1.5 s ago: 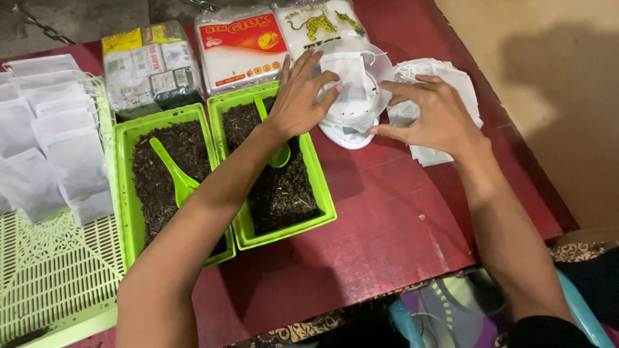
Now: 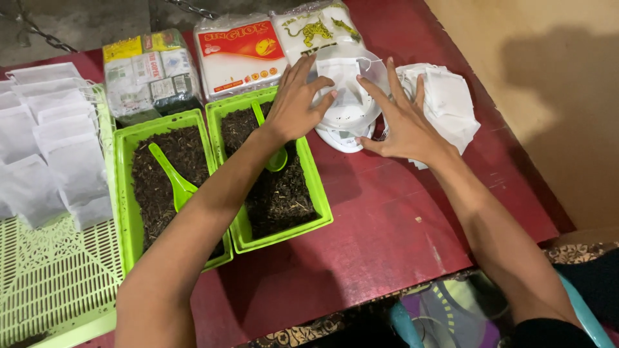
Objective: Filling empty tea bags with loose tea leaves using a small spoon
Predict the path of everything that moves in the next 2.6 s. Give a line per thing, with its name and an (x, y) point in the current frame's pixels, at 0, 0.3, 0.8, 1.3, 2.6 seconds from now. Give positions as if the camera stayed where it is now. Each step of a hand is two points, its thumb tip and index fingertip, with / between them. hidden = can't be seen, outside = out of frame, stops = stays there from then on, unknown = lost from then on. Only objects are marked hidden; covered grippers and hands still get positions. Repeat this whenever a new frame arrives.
left hand: (334, 95)/(334, 86) (335, 96)/(339, 85) (330, 88)/(324, 67) (327, 97)/(328, 90) (332, 99)/(339, 79)
right hand: (356, 143)/(359, 78) (361, 143)/(357, 79) (360, 140)/(349, 102) (361, 140)/(350, 109) (366, 143)/(359, 68)

